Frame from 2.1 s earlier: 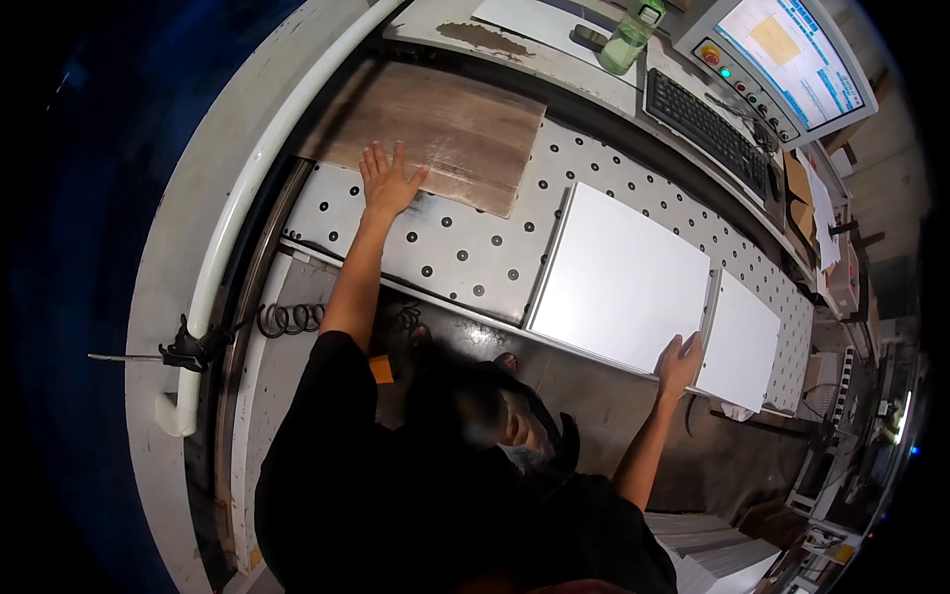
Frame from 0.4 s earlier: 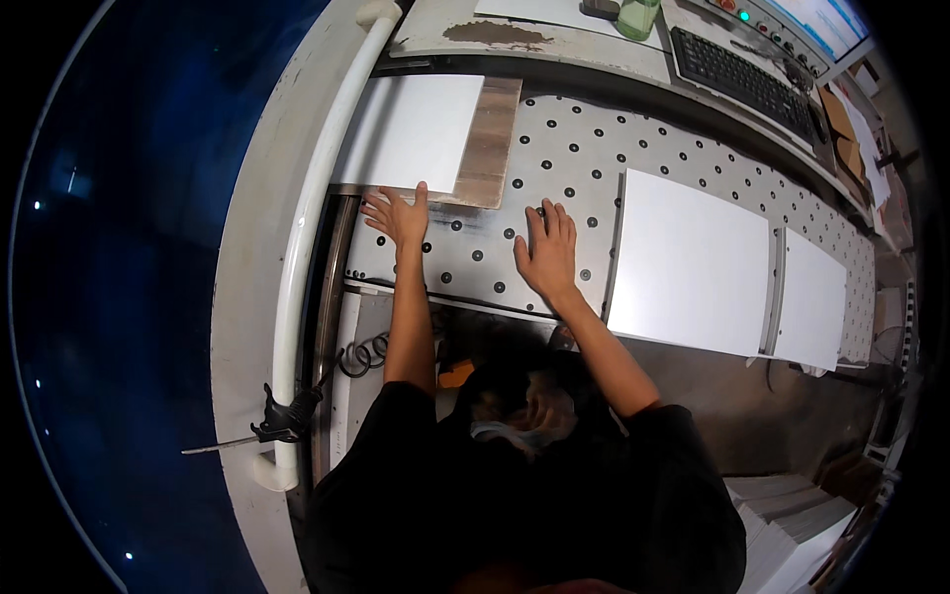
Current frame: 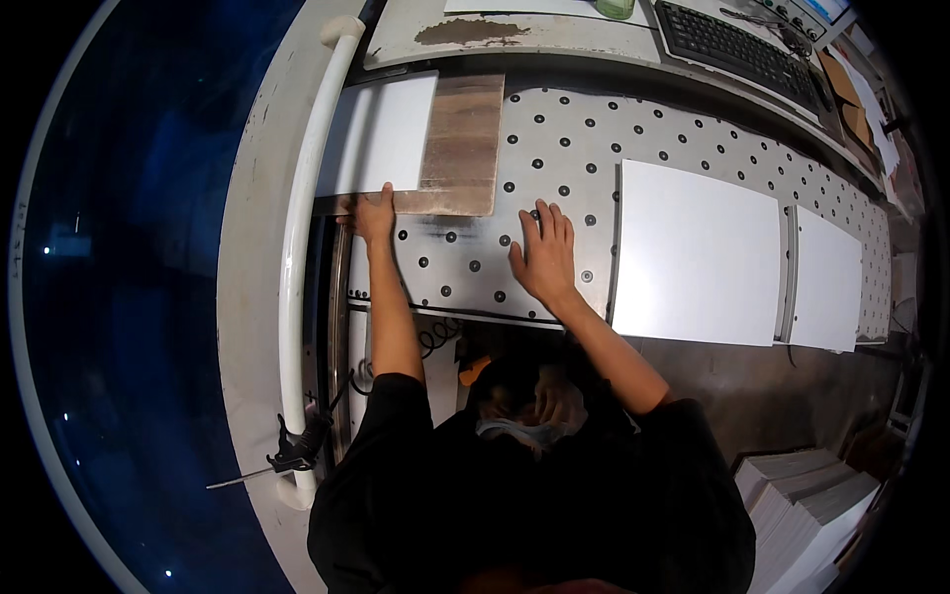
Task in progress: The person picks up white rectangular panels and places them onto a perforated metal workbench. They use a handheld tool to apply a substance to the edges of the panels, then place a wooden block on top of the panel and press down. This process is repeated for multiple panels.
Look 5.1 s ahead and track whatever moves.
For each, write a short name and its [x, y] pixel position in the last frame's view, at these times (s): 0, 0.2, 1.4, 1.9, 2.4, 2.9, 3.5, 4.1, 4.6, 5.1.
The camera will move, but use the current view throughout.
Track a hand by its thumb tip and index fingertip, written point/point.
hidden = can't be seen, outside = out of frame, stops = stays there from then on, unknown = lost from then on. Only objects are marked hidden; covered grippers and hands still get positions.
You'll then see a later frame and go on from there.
brown wooden board: [445, 153] [438, 151] [444, 147] [449, 147] [449, 149] [447, 145] [448, 144] [420, 144] stops
black air blow gun: [297, 450] [297, 450] [297, 450] [297, 450] [297, 450] [297, 450] [297, 450] [297, 450] [297, 450] [286, 416]
left hand: [390, 184]/[357, 187] [379, 186]/[341, 192] [373, 192]/[339, 200] [375, 191]/[340, 201] [377, 191]/[342, 199] [385, 182]/[347, 191] [389, 186]/[356, 185] [419, 262]/[395, 248] [347, 448]/[308, 471] [293, 403]/[248, 404]
right hand: [517, 247]/[526, 213] [519, 247]/[527, 213] [433, 213]/[421, 179] [406, 214]/[395, 182] [406, 212]/[398, 183] [415, 216]/[405, 190] [472, 288]/[466, 262] [476, 299]/[467, 270] [477, 300]/[467, 272] [472, 294]/[462, 281]

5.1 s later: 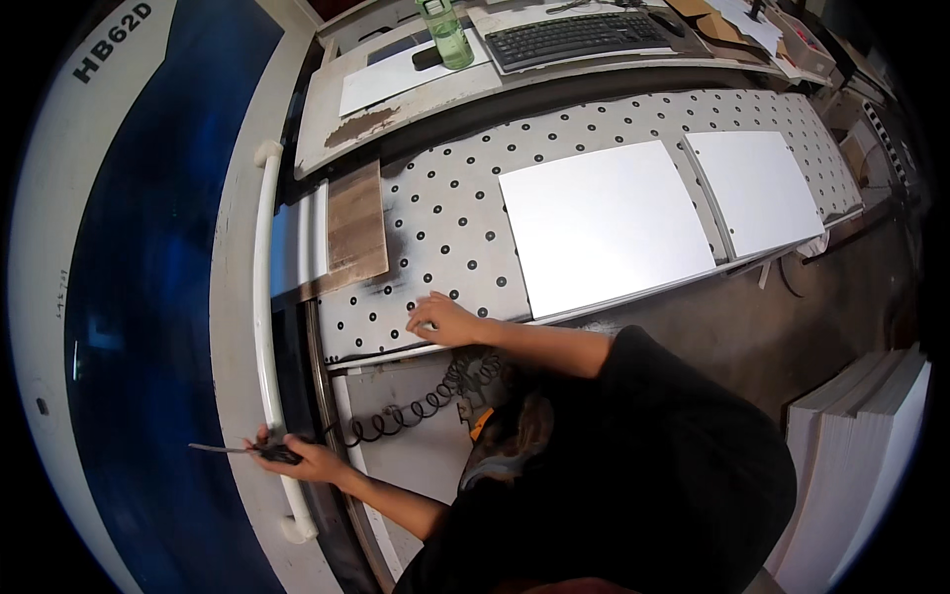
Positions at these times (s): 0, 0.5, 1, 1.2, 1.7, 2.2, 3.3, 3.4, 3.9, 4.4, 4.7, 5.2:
white rectangular panel: [301, 241] [301, 241] [301, 241] [301, 241] [301, 241] [301, 241] [301, 241] [301, 241] [301, 241] [301, 241] [334, 225] [351, 227]
black air blow gun: [275, 451] [475, 368] [497, 366] [490, 360] [495, 346] [500, 336] [505, 334] [509, 331] [519, 332] [583, 251] [560, 293] [573, 280]
left hand: [279, 442]/[243, 444] [494, 364]/[499, 361] [517, 372]/[525, 372] [509, 358]/[517, 360] [514, 341]/[521, 341] [518, 333]/[523, 325] [362, 317]/[376, 339] [379, 310]/[388, 333] [384, 315]/[376, 344] [390, 292]/[386, 294] [380, 260]/[367, 252] [408, 252]/[392, 237]
right hand: [418, 334]/[409, 327] [560, 215]/[552, 229] [550, 228]/[558, 245] [552, 226]/[556, 241] [574, 217]/[570, 208] [575, 223]/[566, 210] [497, 352]/[503, 348] [500, 348]/[507, 344] [509, 350]/[518, 345] [568, 268]/[579, 287] [550, 312]/[568, 322] [562, 299]/[576, 303]

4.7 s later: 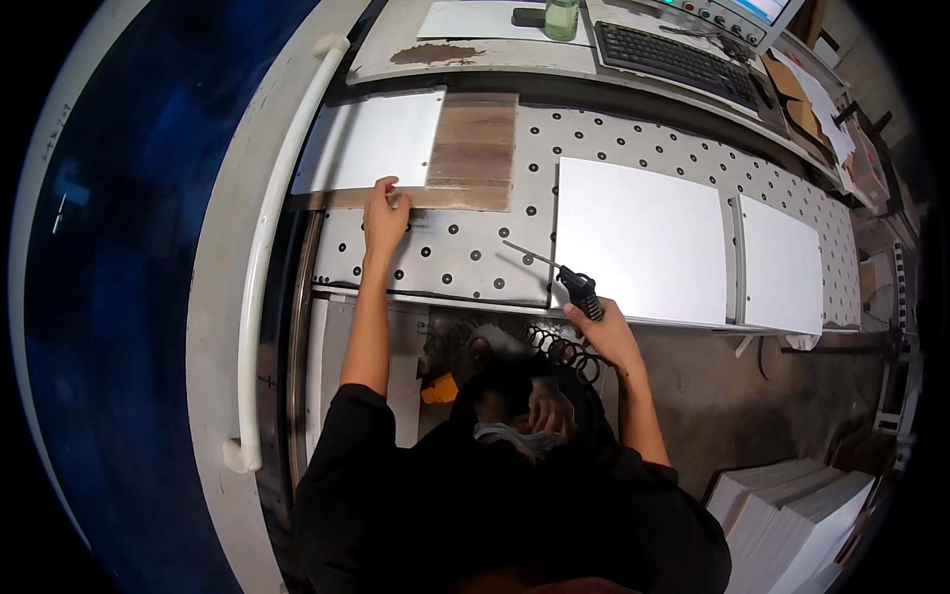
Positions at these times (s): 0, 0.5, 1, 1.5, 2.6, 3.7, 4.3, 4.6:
white rectangular panel: [371, 143] [388, 151] [425, 205] [425, 205] [425, 205] [428, 202] [528, 227] [654, 246]
black air blow gun: [579, 291] [595, 284] [538, 271] [355, 293] [434, 284] [243, 373] stops
left hand: [407, 194]/[395, 181] [436, 195]/[425, 175] [524, 305]/[500, 265] [365, 285]/[369, 287] [453, 293]/[437, 279] [357, 247]/[332, 231] [429, 280]/[413, 259] [559, 321]/[559, 288]
right hand: [567, 306]/[577, 322] [582, 299]/[591, 306] [543, 292]/[549, 271] [512, 291]/[507, 266] [583, 230]/[578, 229] [478, 281]/[497, 238] [595, 266]/[605, 252] [735, 298]/[742, 290]

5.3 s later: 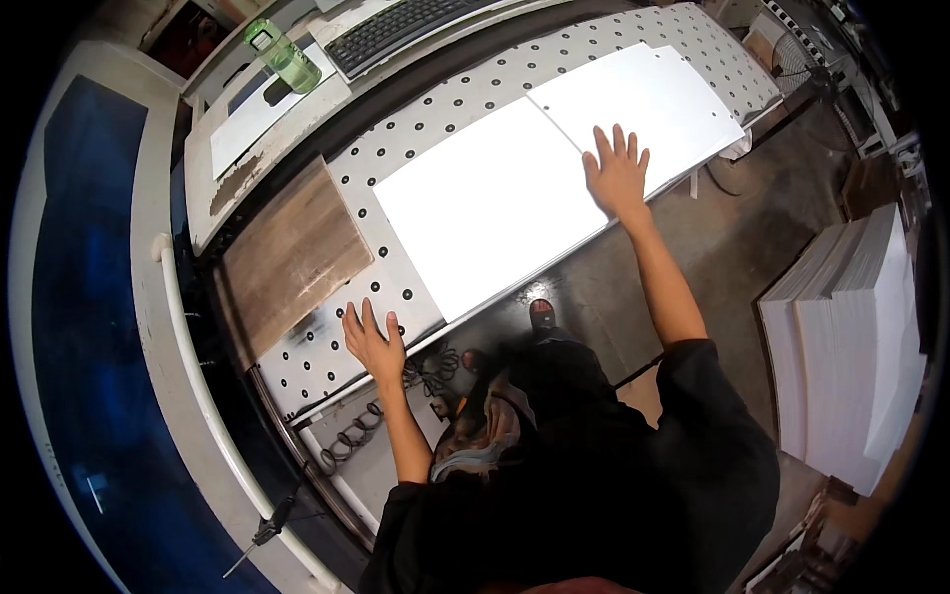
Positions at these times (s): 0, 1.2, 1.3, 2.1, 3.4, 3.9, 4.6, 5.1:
white rectangular panel: [631, 119] [659, 104] stops
white rectangular panel: [490, 208] [481, 203] [481, 203] [337, 274] [232, 302] stops
brown wooden board: [292, 258] [280, 269] [276, 273] [256, 290] [283, 273] stops
left hand: [390, 316]/[366, 302] [321, 291]/[286, 295] [320, 293]/[285, 296] [262, 327]/[254, 326] [271, 316]/[253, 335] [269, 317]/[251, 338] [268, 325]/[252, 350] [269, 326]/[255, 347]
right hand: [589, 156]/[600, 128] [578, 171]/[590, 146] [578, 170]/[590, 145] [416, 235]/[423, 205] [382, 332]/[364, 301] [338, 302]/[318, 267] [318, 319]/[289, 301] [293, 340]/[264, 322]

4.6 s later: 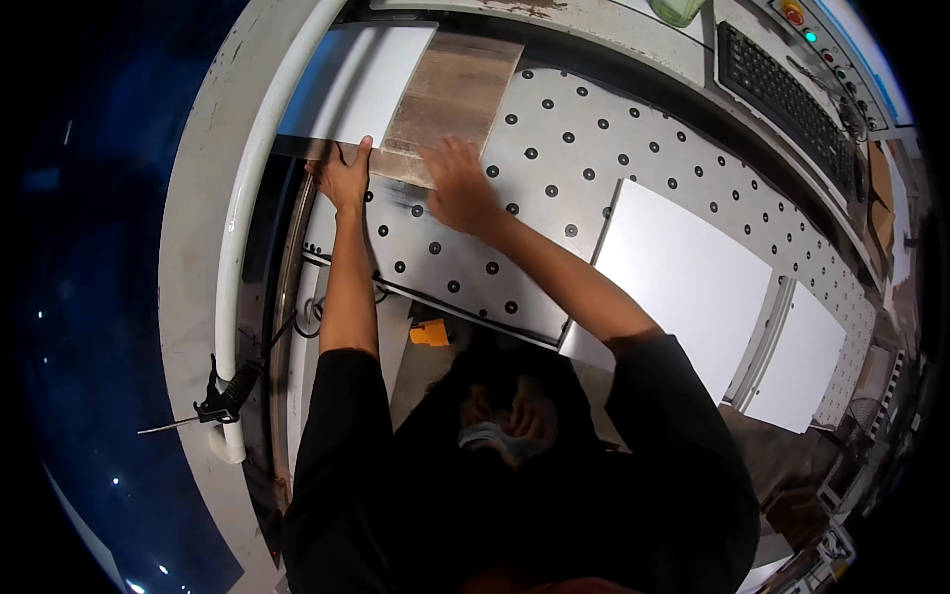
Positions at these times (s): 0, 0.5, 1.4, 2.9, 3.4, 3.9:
brown wooden board: [438, 111] [440, 116] [443, 110] [411, 101] stops
left hand: [371, 138]/[328, 140] [372, 141]/[333, 141] [377, 141]/[336, 140] [385, 216]/[367, 196] [383, 215]/[366, 195] [381, 213]/[358, 196]
right hand: [432, 193]/[424, 150] [385, 182]/[375, 139] [386, 184]/[379, 141] unknown

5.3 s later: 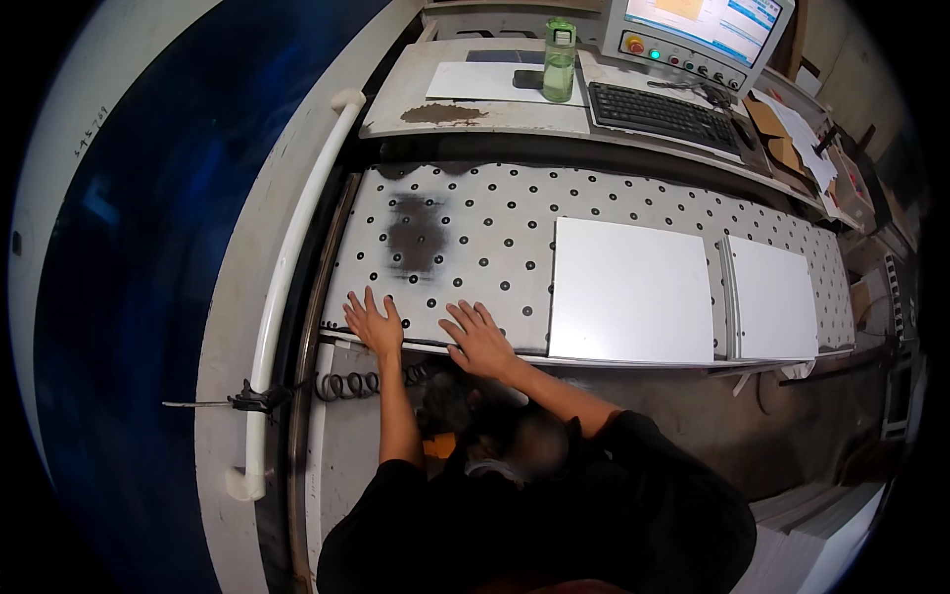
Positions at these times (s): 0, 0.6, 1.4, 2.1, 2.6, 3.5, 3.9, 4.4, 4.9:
white rectangular panel: hidden hidden hidden hidden hidden [382, 195] [421, 235] [435, 266] [435, 266]
black air blow gun: [257, 399] [257, 399] [258, 402] [492, 346] [521, 370] [520, 391] [549, 323] [494, 309] [354, 334]
right hand: [452, 348]/[445, 320] [449, 347]/[441, 320] [454, 348]/[445, 321] [475, 366]/[473, 334] [507, 390]/[499, 372] [511, 402]/[506, 406] [534, 337]/[540, 346] [495, 331]/[508, 289] [552, 298]/[551, 274]

